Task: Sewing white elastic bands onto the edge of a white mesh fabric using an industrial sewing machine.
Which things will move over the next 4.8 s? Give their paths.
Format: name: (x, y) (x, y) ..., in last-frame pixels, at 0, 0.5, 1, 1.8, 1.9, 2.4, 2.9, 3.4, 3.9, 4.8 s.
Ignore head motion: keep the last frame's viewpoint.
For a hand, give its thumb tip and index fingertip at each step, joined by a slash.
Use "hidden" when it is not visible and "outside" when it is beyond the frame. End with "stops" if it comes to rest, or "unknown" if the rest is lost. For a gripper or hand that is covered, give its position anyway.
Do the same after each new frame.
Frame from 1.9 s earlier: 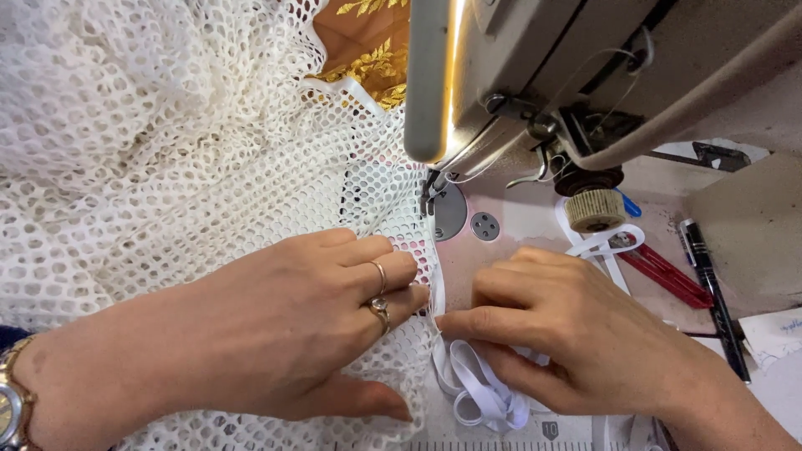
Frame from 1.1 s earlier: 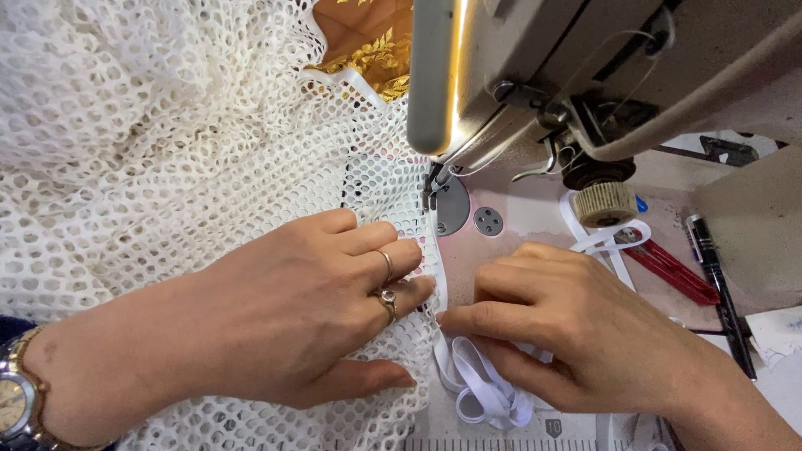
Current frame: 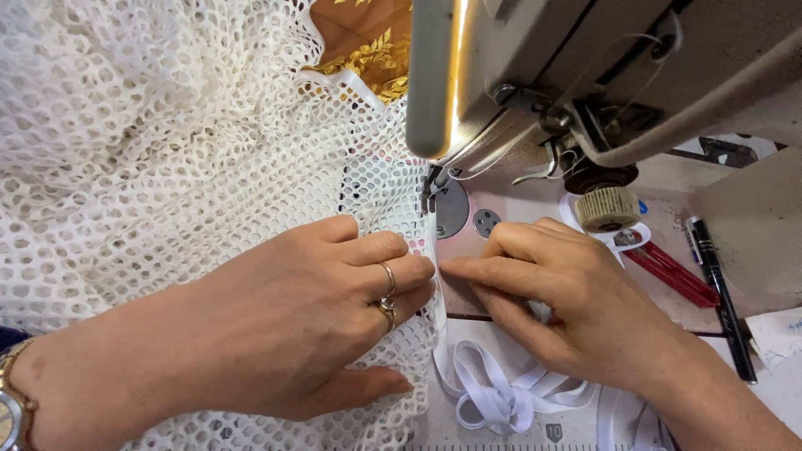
white mesh fabric: (213, 175) (226, 169) (208, 155) (212, 152) (212, 153) (203, 157) (167, 173) (154, 264) (154, 264) (162, 233)
white elastic band: (495, 388) (501, 388) (502, 386) (504, 387) (505, 388) (504, 380) (498, 381) (646, 414) (731, 327) outside
left hand: (405, 394)/(411, 295) (403, 388)/(411, 293) (402, 385)/(428, 288) (400, 356)/(428, 268) (399, 358)/(427, 268) (401, 325)/(430, 251) (397, 329)/(431, 255) (507, 400)/(521, 331) (439, 424)/(405, 408) (344, 362)/(356, 276)
right hand: (479, 288)/(443, 269) (477, 293)/(434, 276) (473, 260)/(431, 233) (465, 257)/(428, 235) (463, 258)/(430, 236) (463, 253)/(432, 224) (483, 396)/(490, 354) (631, 370)/(627, 363) (625, 223)/(607, 232) (483, 410)/(439, 368)

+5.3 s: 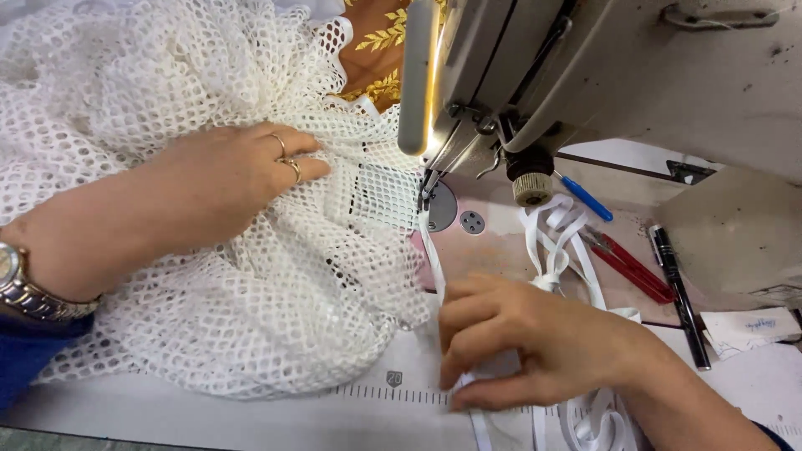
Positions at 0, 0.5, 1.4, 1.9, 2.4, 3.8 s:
white mesh fabric: (226, 244) (226, 207) (247, 191) (256, 175) (264, 174) (261, 181)
white elastic band: (466, 378) (453, 331) (457, 314) (451, 306) (450, 313) (445, 311)
left hand: (222, 177)/(320, 164) outside/(289, 428) (409, 292)/(396, 279) (412, 270)/(387, 280) (412, 319)/(409, 263) (386, 316)/(423, 254)
right hand: (451, 401)/(445, 390) (454, 309)/(431, 300) (482, 288)/(456, 281) (473, 285)/(441, 275) (464, 302)/(440, 288) (459, 303)/(432, 286)

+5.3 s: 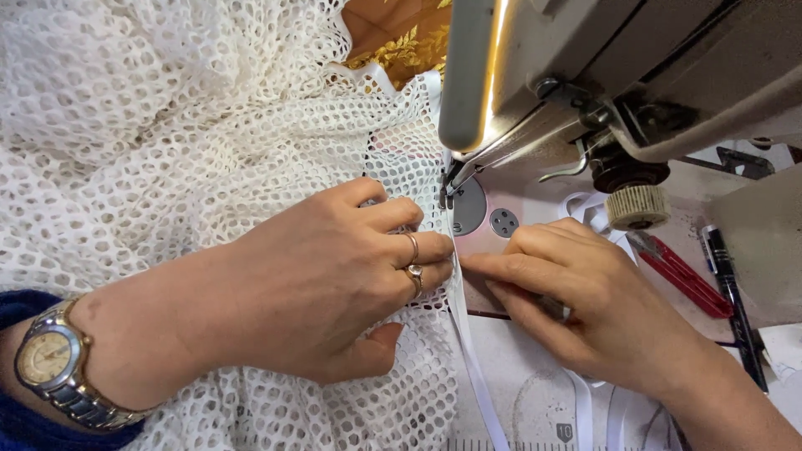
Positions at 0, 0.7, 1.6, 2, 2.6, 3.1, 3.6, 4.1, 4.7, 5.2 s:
white mesh fabric: (232, 175) (231, 172) (238, 140) (240, 141) (242, 143) (244, 147) (231, 152) (232, 152) (239, 158) (236, 169)
white elastic band: (464, 332) (463, 331) (459, 320) (457, 319) (461, 320) (462, 322) (466, 326) (482, 322) (472, 331) (470, 331)
left hand: (391, 333)/(409, 287) (387, 325)/(397, 289) (398, 307)/(431, 263) (392, 308)/(435, 265) (390, 296)/(444, 238) (389, 272)/(450, 234) (393, 268)/(440, 226) (392, 274)/(439, 221) (408, 424)/(431, 270) (393, 340)/(405, 283)
right hand: (496, 292)/(465, 265) (487, 294)/(452, 267) (490, 263)/(453, 234) (486, 261)/(450, 234) (478, 254)/(447, 222) (480, 259)/(451, 229) (495, 287)/(451, 260) (511, 296)/(461, 283) (492, 312)/(459, 298) (495, 309)/(457, 295)

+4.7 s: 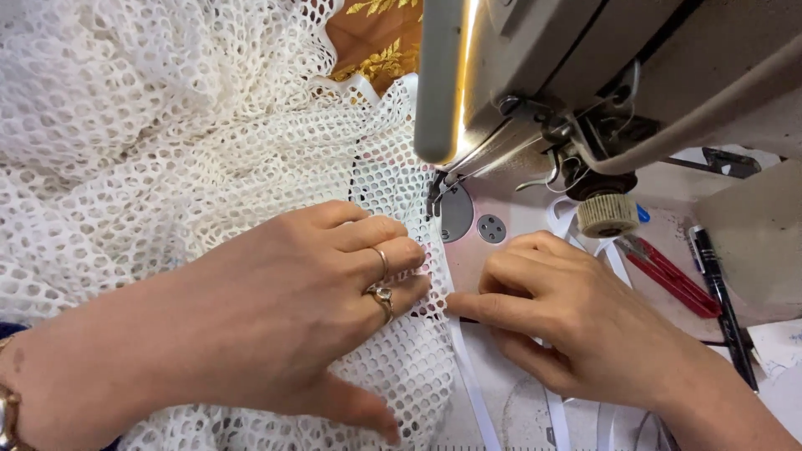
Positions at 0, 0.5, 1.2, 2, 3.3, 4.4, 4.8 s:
white mesh fabric: (223, 175) (222, 186) (221, 185) (226, 177) (229, 171) (241, 159) (238, 159)
left hand: (397, 436)/(418, 281) (381, 351)/(394, 294) (379, 340)/(411, 297) (379, 341)/(398, 303) (384, 331)/(411, 300) (362, 325)/(423, 296) (365, 320)/(421, 291)
right hand: (478, 321)/(446, 308) (481, 318)/(444, 305) (477, 323)/(442, 307) (483, 286)/(451, 272) (481, 292)/(444, 275) (468, 260)/(441, 231) (464, 261)/(441, 234)

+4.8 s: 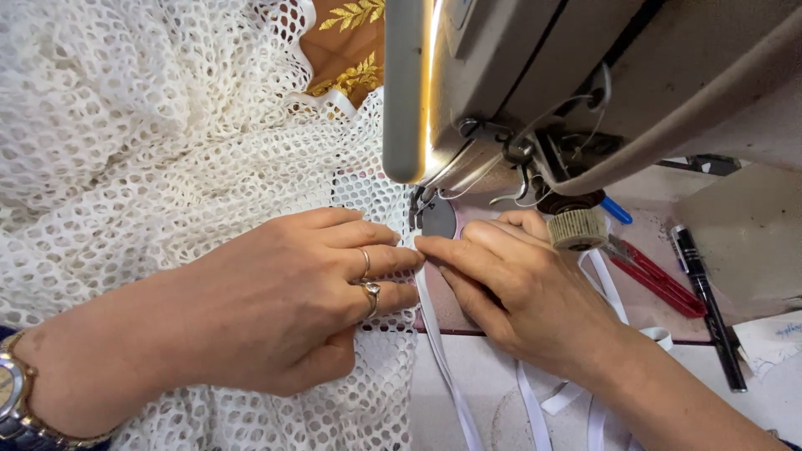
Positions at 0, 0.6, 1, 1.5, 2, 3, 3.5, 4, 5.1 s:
white mesh fabric: (207, 182) (201, 186) (197, 187) (187, 196) (189, 200) (189, 200) (189, 207) (190, 207) (196, 209)
white elastic band: (436, 341) (436, 340) (436, 344) (435, 353) (453, 353) (447, 363) stops
left hand: (343, 338)/(399, 306) (344, 328)/(408, 289) (346, 319)/(409, 279) (349, 318)/(406, 284) (350, 316)/(411, 280) (399, 401)/(337, 409) (384, 372)/(411, 300) (376, 355)/(384, 315) (376, 352)/(396, 314)
right hand: (443, 273)/(419, 247) (447, 269)/(421, 240) (452, 271)/(423, 242) (452, 325)/(405, 317) (469, 315)/(433, 309) (465, 344)/(422, 333) (464, 342)/(422, 330) (456, 355)/(423, 336) (453, 347)/(423, 333)

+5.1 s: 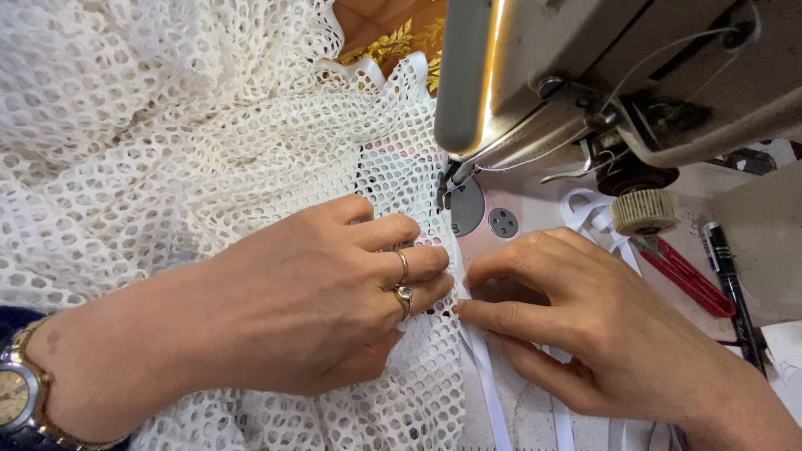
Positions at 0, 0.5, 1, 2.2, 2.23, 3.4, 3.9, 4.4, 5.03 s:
white mesh fabric: (228, 173) (226, 169) (226, 167) (232, 154) stops
white elastic band: (476, 345) (474, 341) (472, 337) (473, 339) (473, 339) (470, 331) stops
left hand: (405, 331)/(427, 294) (405, 325)/(424, 298) (402, 331)/(433, 290) (404, 331)/(446, 276) (405, 330)/(444, 278) (395, 313)/(446, 262) (395, 301)/(444, 253) (395, 286)/(437, 245) (392, 255)/(441, 223)
right hand: (488, 329)/(457, 313) (503, 300)/(473, 296) (493, 290)/(451, 279) (491, 257)/(454, 228) (489, 254)/(452, 220) (482, 254)/(450, 220) (479, 255)/(450, 221) (481, 256)/(452, 231) (486, 258)/(454, 228)

